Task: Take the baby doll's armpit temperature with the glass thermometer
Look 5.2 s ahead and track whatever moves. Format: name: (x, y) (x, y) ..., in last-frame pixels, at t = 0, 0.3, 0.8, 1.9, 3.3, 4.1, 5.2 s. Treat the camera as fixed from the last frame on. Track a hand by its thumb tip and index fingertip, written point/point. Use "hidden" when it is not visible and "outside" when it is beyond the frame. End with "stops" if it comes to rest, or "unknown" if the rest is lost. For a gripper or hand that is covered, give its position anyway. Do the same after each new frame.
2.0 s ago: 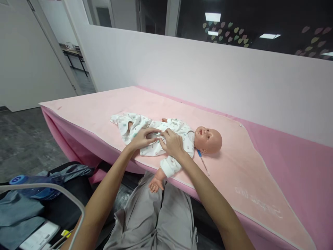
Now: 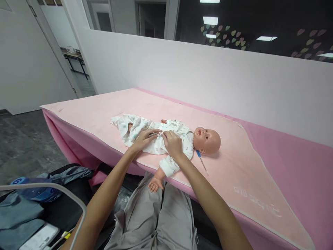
glass thermometer with blue tip: (201, 161) (201, 161) (201, 161) (202, 170) (209, 176) (206, 166) (197, 155)
right hand: (163, 134)/(163, 136) (162, 135)/(164, 135) (162, 137)/(165, 130) (202, 158)/(202, 167) (206, 172)/(205, 172) (201, 167)/(203, 160) (183, 136)/(180, 130)

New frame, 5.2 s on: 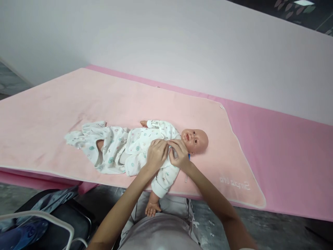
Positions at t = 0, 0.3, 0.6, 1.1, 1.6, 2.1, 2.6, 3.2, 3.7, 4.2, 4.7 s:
left hand: (168, 146)/(171, 146) (168, 148)/(172, 144) (169, 148)/(172, 145) (168, 147)/(172, 144) (168, 147)/(171, 146) (169, 149)/(171, 147) (168, 149)/(171, 145) (168, 150)/(169, 147) (155, 152)/(159, 149) (156, 152)/(158, 149) (156, 153)/(160, 154)
right hand: (172, 148)/(167, 142) (173, 149)/(169, 144) (172, 149)/(170, 145) (174, 149)/(171, 146) (174, 150)/(172, 146) (174, 150)/(171, 146) (174, 149)/(171, 147) (173, 150)/(170, 147) (175, 155)/(170, 156) stops

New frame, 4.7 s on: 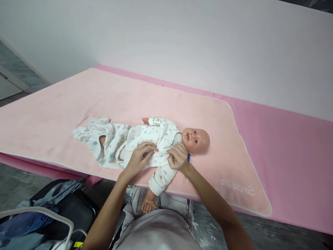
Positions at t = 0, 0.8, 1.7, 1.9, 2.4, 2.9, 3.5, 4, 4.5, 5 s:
glass thermometer with blue tip: (187, 167) (187, 167) (187, 167) (187, 167) (187, 167) (187, 167) (187, 167) (187, 167) (188, 167) (196, 172)
left hand: (154, 151)/(158, 152) (153, 149)/(157, 150) (157, 151)/(158, 149) (157, 152)/(158, 150) (156, 153)/(157, 152) (139, 153)/(143, 146) (140, 151)/(142, 149) (143, 154)/(146, 148) (137, 151)/(141, 147) (139, 152)/(140, 152)
right hand: (172, 154)/(167, 154) (171, 155)/(169, 158) (171, 157)/(169, 161) (171, 163)/(168, 165) (171, 163)/(166, 160) (180, 168)/(175, 162) (203, 175)/(200, 172) (192, 175)/(191, 172) (189, 172)/(190, 168) (194, 167)/(194, 167)

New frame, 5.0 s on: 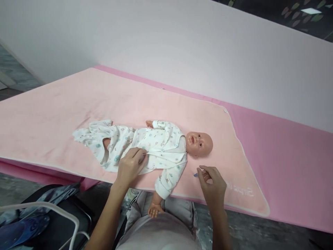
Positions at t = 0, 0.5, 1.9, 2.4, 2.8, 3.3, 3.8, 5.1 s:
glass thermometer with blue tip: (202, 175) hidden (196, 176) (201, 162) (177, 134) (172, 132) (176, 134) hidden
left hand: (145, 155)/(146, 155) (145, 162)/(148, 160) (171, 144)/(175, 141) (171, 135)/(171, 135) (168, 135)/(169, 132) (167, 126)/(165, 116) (167, 123)/(163, 125) (168, 124)/(161, 128)

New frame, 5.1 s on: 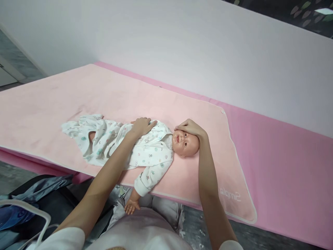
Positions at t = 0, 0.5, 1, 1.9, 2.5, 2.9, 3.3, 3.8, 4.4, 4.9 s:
glass thermometer with blue tip: hidden hidden hidden hidden hidden (171, 121) (158, 122) (157, 123) (167, 134) (183, 174)
white patterned baby top: (149, 147) (149, 147) (149, 147) (148, 147) (148, 147) (147, 148) (147, 148) (147, 148) (147, 148) (141, 153)
left hand: (156, 121)/(150, 125) (156, 122)/(151, 125) (156, 122)/(151, 125) (166, 137)/(166, 134) (159, 124)/(160, 124) (160, 131)/(163, 126) (145, 119)/(147, 120) (143, 121)/(145, 122) (157, 129)/(157, 127) (164, 142)/(166, 141)

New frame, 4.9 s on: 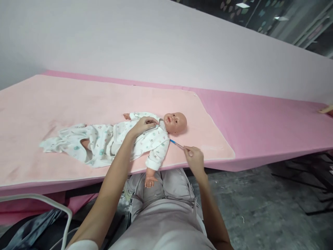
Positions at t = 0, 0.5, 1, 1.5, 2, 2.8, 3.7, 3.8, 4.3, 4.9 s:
left hand: (157, 125)/(159, 124) (158, 127)/(159, 125) (155, 126)/(156, 124) (154, 123)/(154, 121) (156, 125)/(157, 125) (155, 129)/(159, 126) (156, 128)/(157, 125) (156, 128)/(157, 126) (154, 125)/(157, 125) (144, 136)/(144, 131)
right hand: (184, 149)/(182, 149) (179, 155)/(178, 153) (170, 139)/(171, 136) (156, 130)/(155, 130) (158, 129)/(158, 129) (159, 130)/(158, 129) (159, 129)/(159, 131) (159, 129)/(159, 131) (159, 131)/(157, 131) (149, 136)/(143, 133)

